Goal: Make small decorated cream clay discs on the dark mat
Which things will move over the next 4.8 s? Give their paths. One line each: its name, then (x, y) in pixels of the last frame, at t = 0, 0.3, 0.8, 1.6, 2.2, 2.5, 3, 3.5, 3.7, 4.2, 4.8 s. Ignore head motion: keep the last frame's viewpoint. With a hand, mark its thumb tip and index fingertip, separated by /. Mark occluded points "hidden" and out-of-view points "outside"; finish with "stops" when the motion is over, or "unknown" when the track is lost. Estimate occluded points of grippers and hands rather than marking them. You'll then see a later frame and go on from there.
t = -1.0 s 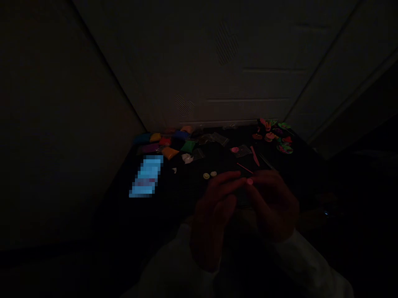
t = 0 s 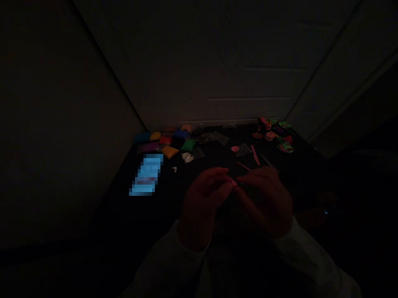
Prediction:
small pink clay ball: (234, 183) (235, 184) (234, 182) (233, 184) (233, 185) (234, 186) (230, 183) (219, 179) (196, 176) (195, 174) (189, 180)
left hand: (231, 185)/(227, 172) (231, 182)/(228, 173) (234, 185)/(229, 173) (233, 186)/(227, 173) (226, 181)/(226, 169) (231, 184)/(228, 172) (229, 184)/(226, 181) (218, 180)/(217, 178) (194, 176)/(191, 178) (194, 175)/(192, 170) (190, 176)/(188, 181)
right hand: (238, 189)/(238, 181) (239, 189)/(238, 182) (239, 190)/(236, 183) (239, 191)/(235, 184) (239, 190)/(237, 185) (238, 190)/(236, 186) (243, 189)/(243, 181) (250, 187)/(250, 180) (258, 184)/(257, 178) (271, 180)/(269, 176) (264, 182)/(263, 177)

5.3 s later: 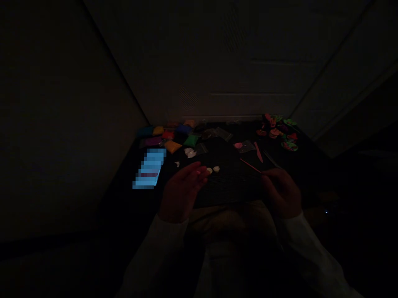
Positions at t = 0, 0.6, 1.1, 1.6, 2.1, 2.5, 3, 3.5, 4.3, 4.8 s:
small pink clay ball: (198, 173) (193, 174) (199, 171) (198, 172) (209, 176) (220, 184) hidden hidden (225, 188) (212, 183)
left hand: (198, 171)/(197, 166) (194, 169)/(193, 170) (198, 171)/(200, 170) (197, 172)/(199, 167) (208, 177)/(210, 172) (220, 186)/(223, 182) (225, 202)/(227, 189) (229, 205)/(227, 188) (225, 188)/(226, 188) (217, 184)/(218, 184)
right hand: (265, 179)/(264, 175) (264, 179)/(263, 174) (263, 179)/(261, 175) (264, 180)/(263, 176) (283, 174)/(282, 170) (255, 174)/(253, 171) (259, 179)/(256, 175) (258, 179)/(256, 175) (232, 192)/(230, 184) (231, 192)/(229, 189)

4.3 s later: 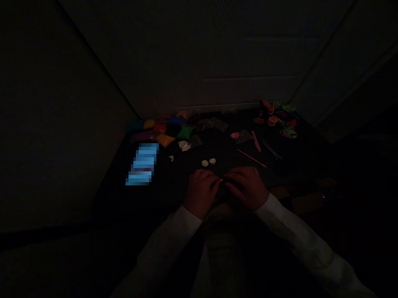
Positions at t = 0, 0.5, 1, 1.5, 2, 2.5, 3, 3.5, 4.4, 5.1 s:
small pink clay ball: (221, 180) (207, 176) (195, 172) (192, 166) (197, 165) (198, 163) (203, 164) (205, 165) (193, 161) (193, 161)
tiny pink clay bit: hidden (223, 181) (227, 179) (229, 169) (237, 159) (241, 153) (240, 155) (241, 155) (242, 155) (226, 171)
left hand: (221, 181)/(222, 181) (212, 177)/(214, 177) (195, 172)/(193, 170) (192, 166)/(189, 157) (195, 165)/(192, 165) (196, 166)/(198, 162) (203, 164)/(202, 163) (203, 166)/(204, 163) (191, 164)/(191, 159) (193, 163)/(192, 157)
right hand: (228, 185)/(226, 176) (227, 185)/(225, 181) (226, 183)/(227, 179) (229, 173)/(226, 169) (238, 161)/(237, 157) (241, 157)/(237, 151) (239, 159)/(238, 154) (240, 158)/(234, 150) (240, 157)/(241, 156) (227, 172)/(227, 168)

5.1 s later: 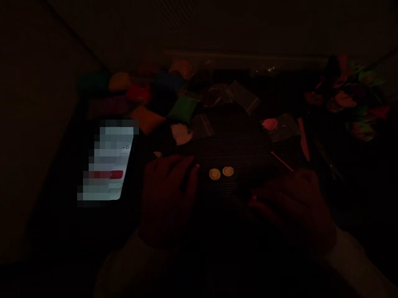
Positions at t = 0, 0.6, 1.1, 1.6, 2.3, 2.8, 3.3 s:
tiny pink clay bit: (254, 198) (239, 200) (244, 198) (211, 251) (214, 238) (220, 248) (211, 244)
left hand: (197, 173)/(194, 158) (194, 178)/(192, 164) (174, 185)/(191, 165) (93, 205)/(186, 121) unknown
right hand: (254, 200)/(255, 192) (248, 222)/(240, 200) (249, 204)/(246, 197) outside/(213, 260) outside/(219, 251) outside/(216, 251) outside/(213, 255)

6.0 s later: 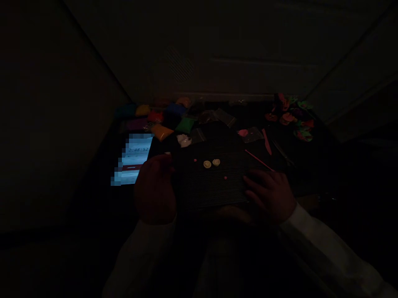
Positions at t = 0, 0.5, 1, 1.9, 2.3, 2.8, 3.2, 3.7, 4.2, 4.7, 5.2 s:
right hand: (248, 190)/(243, 177) (245, 195)/(242, 177) (248, 190)/(244, 176) (245, 181)/(241, 177) (239, 188)/(235, 179) (237, 186)/(234, 181) (251, 184)/(249, 179) (242, 188)/(236, 181) (264, 178)/(260, 175) (249, 173)/(250, 171) (251, 170)/(248, 168)

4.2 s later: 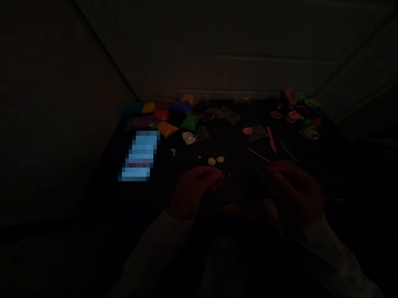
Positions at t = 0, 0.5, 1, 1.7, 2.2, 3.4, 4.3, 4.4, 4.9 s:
left hand: (220, 172)/(221, 173) (200, 168)/(200, 165) (194, 163)/(193, 162) (197, 166)/(192, 156) (192, 162)/(188, 160) (186, 170)/(180, 153) (193, 168)/(188, 158) stops
right hand: (269, 175)/(265, 173) (254, 171)/(255, 169) (256, 168)/(253, 166) (253, 170)/(252, 167) (253, 169)/(252, 166) (252, 170)/(253, 168) (272, 163)/(268, 165) (272, 165)/(268, 164) (270, 164)/(268, 159)

